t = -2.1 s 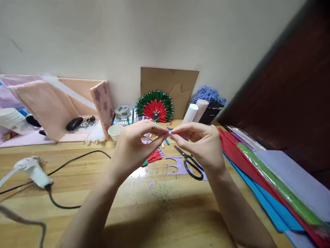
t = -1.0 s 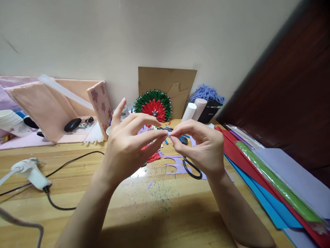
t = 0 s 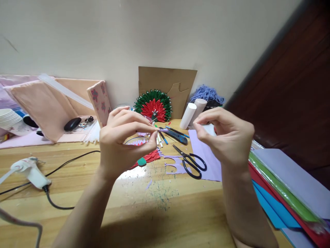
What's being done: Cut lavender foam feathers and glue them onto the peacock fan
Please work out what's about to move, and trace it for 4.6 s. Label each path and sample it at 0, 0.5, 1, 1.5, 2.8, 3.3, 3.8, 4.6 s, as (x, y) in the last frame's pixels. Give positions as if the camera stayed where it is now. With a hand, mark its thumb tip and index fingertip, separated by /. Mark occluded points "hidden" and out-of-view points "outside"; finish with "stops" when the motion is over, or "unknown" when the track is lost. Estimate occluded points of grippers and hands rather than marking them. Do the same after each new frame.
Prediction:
small lavender foam feather: (162, 130) (172, 135) (172, 133) (170, 134) (172, 136) (178, 131) (166, 137) (161, 134)
left hand: (157, 134)/(160, 136) (167, 139)/(176, 135) (170, 137)/(171, 134) (163, 138)/(170, 131) (168, 140)/(173, 136) (141, 129)/(145, 126) (157, 139)/(163, 138) (157, 134)/(158, 134)
right hand: (193, 126)/(195, 125) (176, 138)/(176, 135) (177, 136)/(176, 134) (176, 139)/(178, 135) (179, 139)/(173, 138) (187, 135)/(185, 135) (173, 141)/(172, 141) (166, 137)/(165, 135)

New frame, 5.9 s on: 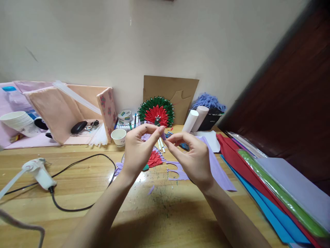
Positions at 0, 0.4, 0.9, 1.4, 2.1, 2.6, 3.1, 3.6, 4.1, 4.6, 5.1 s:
small lavender foam feather: (163, 136) (163, 135) (165, 135) (170, 143) (167, 145) (98, 182) (29, 206) (16, 214) (22, 212) stops
white hot glue gun: (42, 174) (42, 174) (42, 174) (42, 174) (42, 174) (42, 174) (42, 174) (34, 182) (49, 199) stops
left hand: (164, 129)/(164, 134) (163, 129)/(163, 133) (163, 132)/(161, 131) (160, 147)/(169, 148) (156, 150)/(154, 134) (93, 186)/(97, 184) (24, 210)/(32, 210) (12, 217)/(21, 215) (15, 217)/(24, 214) (18, 216)/(25, 213) (20, 216)/(27, 213)
right hand: (169, 142)/(168, 142) (168, 142)/(169, 142) (170, 141)/(170, 140) (176, 142)/(174, 141) (174, 143)/(173, 145) (119, 175)/(119, 176) (47, 187)/(58, 175) (34, 200)/(37, 205) (51, 214)/(54, 215) (51, 214)/(53, 214) (50, 215)/(52, 218)

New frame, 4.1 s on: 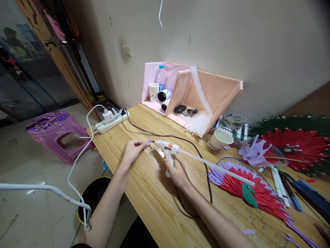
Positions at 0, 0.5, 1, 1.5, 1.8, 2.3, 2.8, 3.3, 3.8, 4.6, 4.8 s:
small lavender foam feather: (149, 143) (149, 143) (149, 144) (149, 144) (149, 144) (148, 138) (209, 174) (235, 177) (234, 185) stops
white hot glue gun: (167, 148) (166, 148) (166, 147) (166, 148) (166, 148) (168, 131) (163, 130) stops
left hand: (148, 144)/(148, 144) (149, 144)/(148, 144) (150, 145)/(148, 144) (149, 145)/(148, 144) (149, 145)/(148, 144) (147, 140)/(147, 141) (205, 172)/(202, 173) (235, 178)/(230, 177) (229, 181)/(225, 181) (230, 183)/(226, 183) (231, 183)/(227, 184)
right hand: (165, 159)/(163, 160) (164, 158)/(161, 158) (164, 159)/(161, 160) (165, 158)/(162, 158) (164, 159)/(162, 159) (163, 139)/(161, 142) unknown

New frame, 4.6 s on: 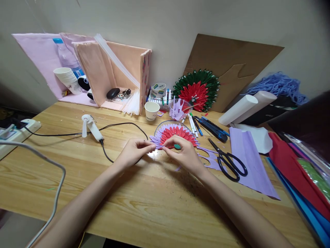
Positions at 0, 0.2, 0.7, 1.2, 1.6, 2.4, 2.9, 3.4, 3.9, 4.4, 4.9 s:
small lavender foam feather: (159, 147) (159, 147) (159, 147) (159, 148) (159, 147) (159, 147) (159, 148) (159, 148) (159, 148) (155, 143) (157, 140)
left hand: (155, 147)/(157, 147) (156, 147)/(157, 148) (156, 147)/(157, 151) (156, 147)/(157, 151) (156, 146)/(157, 150) (156, 147)/(158, 149) (156, 147)/(158, 149) (156, 148)/(157, 151) (157, 149)/(157, 150) (154, 143)/(154, 148) (153, 143)/(154, 141)
right hand: (164, 148)/(164, 148) (164, 148)/(164, 148) (164, 147)/(164, 148) (163, 147)/(163, 147) (163, 147)/(163, 145) (164, 147)/(165, 147) (164, 147)/(164, 146) (164, 150)/(163, 148) (164, 149)/(164, 149) (170, 140)/(169, 141) (170, 140)/(170, 142)

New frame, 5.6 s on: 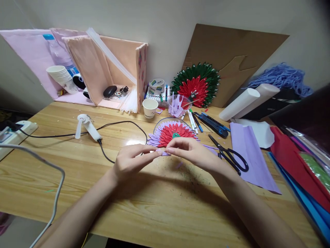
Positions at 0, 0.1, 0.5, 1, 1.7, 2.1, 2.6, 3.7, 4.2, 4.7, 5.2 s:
small lavender foam feather: (164, 152) (165, 153) (165, 153) (162, 149) (165, 155) (161, 150) (158, 146) (154, 146) (81, 148) (62, 151) (65, 152)
white hot glue gun: (89, 127) (89, 127) (89, 127) (89, 127) (89, 127) (89, 127) (89, 127) (89, 127) (89, 127) (90, 128) (94, 146)
left hand: (152, 157)/(163, 154) (153, 159)/(164, 155) (154, 158)/(166, 153) (161, 151)/(161, 153) (162, 153)/(161, 154) (158, 147)/(158, 149) (157, 145)/(154, 147) (152, 144)/(149, 156) (73, 150)/(80, 152) (58, 153)/(64, 155) (60, 154)/(67, 156)
right hand: (167, 150)/(166, 153) (166, 152)/(166, 155) (165, 153)/(166, 155) (165, 148)/(164, 149) (162, 152)/(164, 155) (166, 146)/(167, 148) (166, 151)/(166, 151) (168, 154)/(160, 155) (122, 140)/(122, 138) (88, 135)/(91, 135) (95, 155)/(96, 153)

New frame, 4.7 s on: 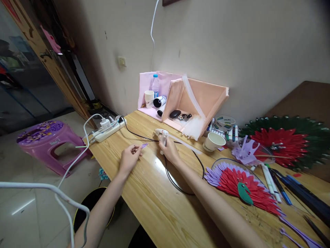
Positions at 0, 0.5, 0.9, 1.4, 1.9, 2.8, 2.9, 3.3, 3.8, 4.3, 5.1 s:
small lavender foam feather: (144, 146) (144, 147) (145, 148) (145, 148) (145, 146) (222, 164) (222, 163) (220, 157) (219, 156) (212, 156) (223, 185)
white hot glue gun: (162, 136) (166, 153) (165, 153) (165, 153) (164, 138) (162, 136) stops
red and lavender peacock fan: (241, 185) (241, 185) (241, 185) (241, 185) (241, 185) (241, 185) (241, 185) (238, 181) (243, 186) (252, 207) (268, 234)
left hand: (143, 147)/(142, 149) (143, 148)/(143, 150) (144, 149)/(144, 151) (144, 149)/(144, 151) (143, 148)/(143, 149) (220, 162)/(216, 166) (221, 163)/(216, 166) (222, 157)/(219, 160) (220, 156)/(214, 160) (209, 156)/(208, 159) (218, 182)/(212, 186)
right hand: (160, 141)/(160, 142) (164, 161)/(161, 159) (163, 161)/(161, 161) (164, 160)/(162, 162) (160, 144)/(159, 146) (297, 200)/(290, 195) (297, 201)/(292, 198) (285, 193)/(285, 196) (291, 206)/(284, 201) (320, 238)/(303, 222) (230, 195)/(227, 196)

